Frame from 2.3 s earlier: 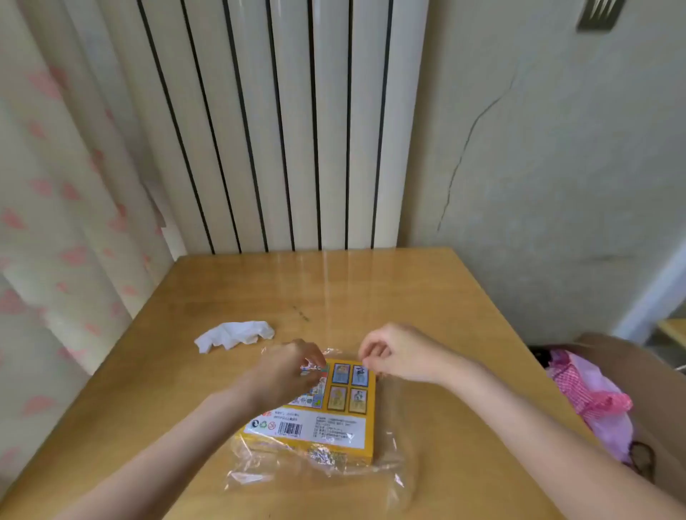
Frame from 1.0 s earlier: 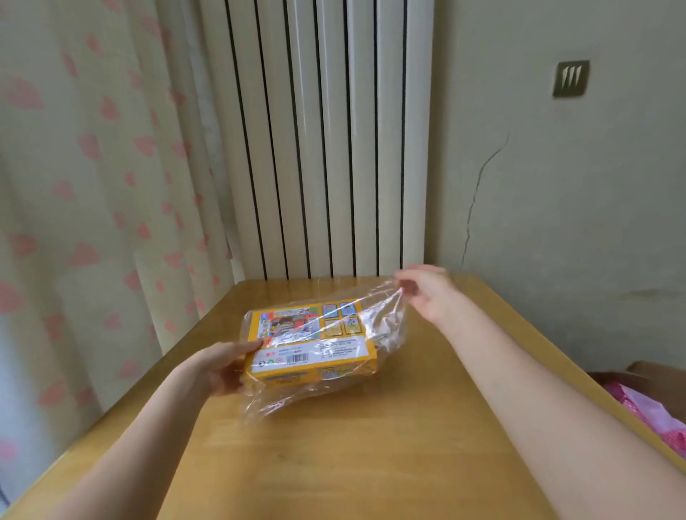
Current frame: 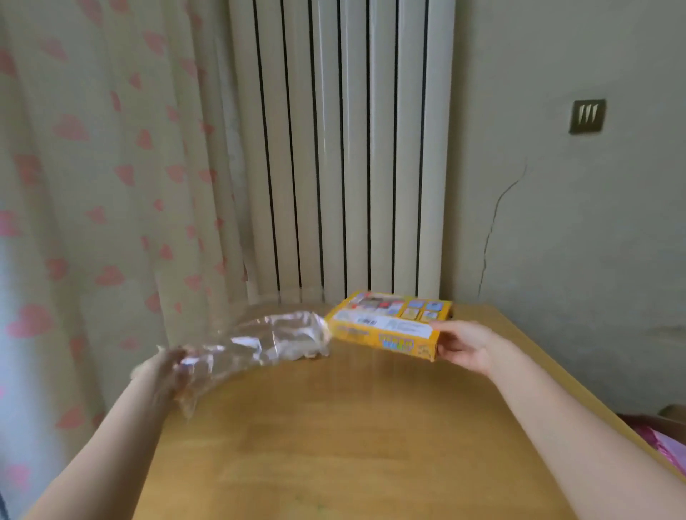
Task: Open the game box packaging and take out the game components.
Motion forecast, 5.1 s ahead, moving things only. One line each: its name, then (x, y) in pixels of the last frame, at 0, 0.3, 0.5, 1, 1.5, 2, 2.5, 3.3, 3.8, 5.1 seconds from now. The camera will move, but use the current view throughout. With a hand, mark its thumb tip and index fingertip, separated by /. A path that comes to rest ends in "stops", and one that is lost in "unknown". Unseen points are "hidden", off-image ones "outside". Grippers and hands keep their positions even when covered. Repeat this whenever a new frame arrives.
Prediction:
yellow game box: (388, 324) (385, 317) (379, 328) (365, 311) (347, 351) (352, 382) (329, 379) (322, 374) (330, 376) (274, 366)
clear plastic bag: (252, 343) (219, 308) (273, 326) (298, 309) (310, 315) stops
left hand: (183, 346)/(192, 347) (204, 340)/(207, 326) (253, 349)/(264, 336) (309, 308)/(300, 319) (314, 345)/(307, 356) (293, 378)/(304, 377) (300, 361)/(304, 367) (297, 355)/(296, 344) (294, 358)/(296, 349) (232, 348)/(231, 341)
right hand: (424, 327)/(424, 323) (415, 325)/(420, 325) (408, 337)/(412, 337) (392, 325)/(393, 327) (387, 351)/(386, 353) (406, 363)/(399, 358) (366, 365)/(371, 364) (355, 341)/(367, 339) (390, 338)/(390, 329) (404, 335)/(428, 321)

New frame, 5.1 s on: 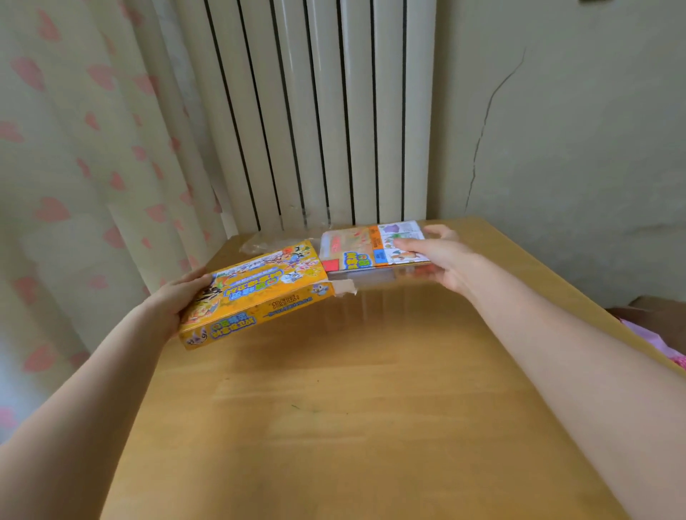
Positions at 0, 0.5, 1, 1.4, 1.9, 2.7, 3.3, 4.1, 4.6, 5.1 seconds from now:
yellow game box: (257, 292) (242, 297) (226, 299) stops
clear plastic tray with game pieces: (381, 274) (377, 282) (398, 299) (434, 314) (505, 291) (496, 302) (492, 306) (477, 310) (488, 299) (507, 292)
colorful paper game board: (372, 247) (387, 259) (401, 273) (434, 285) (430, 264) (389, 270) (357, 248) (321, 238) (367, 244) (374, 240)
tan instruction booklet: hidden hidden hidden hidden (504, 270) (457, 276) (486, 283) (470, 278) (459, 274) (496, 277)
stack of pink play money: hidden hidden hidden hidden (487, 291) (489, 303) (490, 312) (487, 304) (486, 298) (500, 291)
left hand: (207, 276)/(206, 270) (199, 307)/(199, 308) (332, 277)/(332, 269) (404, 287)/(391, 298) (399, 269)/(403, 267) (355, 271)/(357, 268) (309, 238)/(344, 247) (300, 234)/(300, 231) (343, 239)/(345, 237) (345, 228)/(349, 229)
right hand: (392, 244)/(417, 230) (403, 259)/(431, 255) (417, 271)/(443, 256) (462, 265)/(479, 263) (525, 285)/(546, 279) (440, 286)/(445, 281) (389, 262)/(393, 250) (435, 322)/(432, 264) (462, 323)/(443, 260) (434, 263)/(438, 233)

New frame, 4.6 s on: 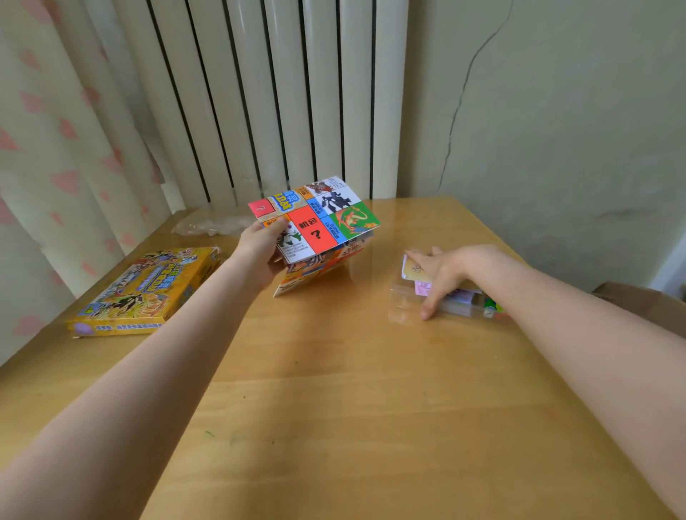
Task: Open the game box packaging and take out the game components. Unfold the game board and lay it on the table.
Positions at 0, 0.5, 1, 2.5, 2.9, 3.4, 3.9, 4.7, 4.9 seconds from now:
clear plastic tray with game pieces: (450, 297) (473, 285) stops
colorful paper game board: (316, 227) (323, 224) (337, 264) (353, 190) (269, 277) (308, 317) (318, 299) (284, 286) (297, 320)
tan instruction booklet: (418, 269) (464, 263) stops
stack of pink play money: (448, 296) (465, 286) stops
left hand: (287, 221)/(290, 219) (286, 208)/(293, 210) (294, 262)/(281, 182) (178, 235)/(175, 221) (115, 207)/(117, 179) (252, 363)/(256, 324) (296, 248)/(311, 169) (146, 248)/(137, 261) (170, 291)/(159, 293)
right hand: (422, 321)/(406, 247) (392, 253)/(400, 216) (317, 190)/(336, 207) (406, 97)/(385, 100) (313, 306)/(296, 298) (362, 299)/(374, 282) (388, 204)/(385, 191) (305, 247)/(315, 219) (275, 320)/(288, 285)

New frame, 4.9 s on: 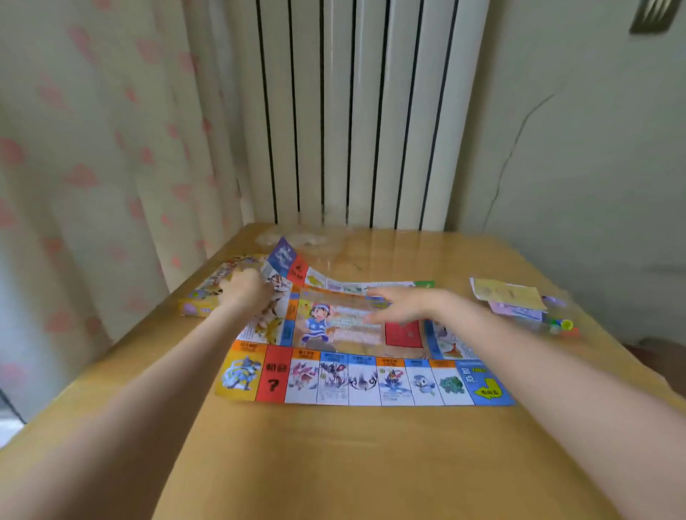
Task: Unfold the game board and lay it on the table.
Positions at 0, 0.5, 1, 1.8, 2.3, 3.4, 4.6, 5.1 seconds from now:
yellow game box: (218, 286) (237, 267) (247, 249) (257, 251) stops
colorful paper game board: (361, 325) (378, 333) (366, 312) (362, 334) (357, 343) (329, 340) stops
tan instruction booklet: (508, 294) (508, 294) (508, 294) (508, 294) (508, 294) (504, 291) (504, 255) (512, 247)
left hand: (265, 285)/(252, 286) (261, 294)/(256, 274) (282, 272)/(272, 253) (355, 334)/(354, 300) (382, 335)/(383, 302) (470, 280)/(455, 271) (464, 263)/(462, 262) (469, 273)/(477, 272)
right hand: (356, 318)/(361, 292) (321, 329)/(341, 299) (321, 302)/(339, 279) (378, 334)/(392, 297) (381, 356)/(400, 315) (517, 291)/(531, 281) (533, 259)/(531, 268) (522, 253)/(530, 248)

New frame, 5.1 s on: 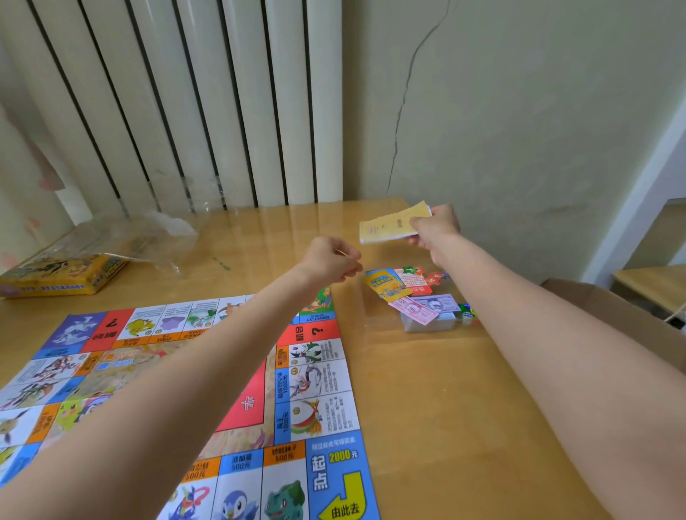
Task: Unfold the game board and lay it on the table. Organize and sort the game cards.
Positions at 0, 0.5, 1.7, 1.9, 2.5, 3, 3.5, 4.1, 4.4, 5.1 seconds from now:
tan instruction booklet: (394, 223) (398, 260) stops
deck of yellow and red game cards: (397, 283) (399, 284) (408, 281) stops
left hand: (352, 261)/(358, 260) (376, 268)/(369, 263) (396, 269)/(385, 262) (404, 266)/(390, 260) (393, 295)/(382, 308) (409, 303)/(400, 306) (420, 299)/(408, 303) (448, 314)/(405, 309) (450, 308)/(407, 295) (417, 288)/(416, 301)
right hand: (414, 223)/(425, 216) (444, 252)/(445, 255) (446, 262)/(443, 260) (414, 294)/(424, 285) (428, 311)/(440, 298) (423, 313)/(437, 311) (442, 306)/(435, 303) (437, 306)/(435, 303) (442, 305)/(439, 303) (440, 310)/(438, 309)

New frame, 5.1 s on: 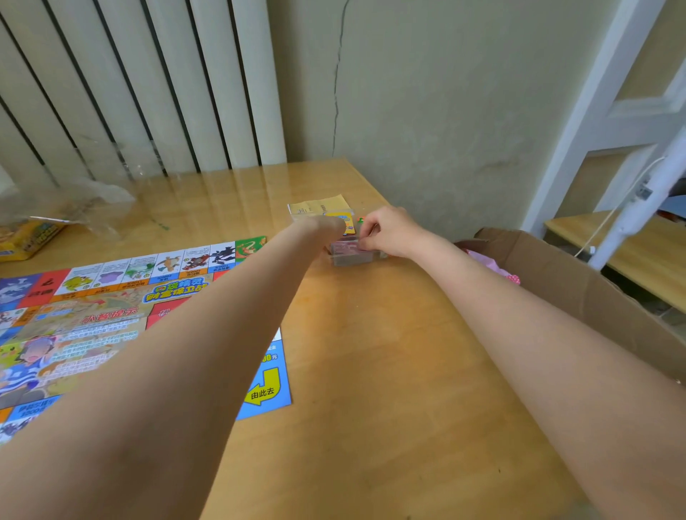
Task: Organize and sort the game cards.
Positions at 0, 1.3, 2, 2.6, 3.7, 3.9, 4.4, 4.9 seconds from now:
stack of pink play money: (349, 251) (341, 227) (366, 276) (374, 277) stops
deck of yellow and red game cards: (343, 223) (343, 223) (343, 223) (343, 223) (338, 227) (339, 225) (338, 204) (309, 179)
left hand: (336, 226)/(337, 238) (331, 221)/(323, 229) (363, 289)/(354, 268) (326, 199)/(327, 208) (324, 183)/(309, 200) (321, 196)/(324, 210) (334, 189)/(327, 193) (297, 150)/(320, 166)
right hand: (359, 245)/(358, 245) (331, 254)/(340, 225) (376, 296)/(371, 276) (348, 218)/(351, 220) (338, 224)/(343, 210) (337, 222)/(343, 210) (341, 196)/(342, 183) (301, 175)/(291, 147)

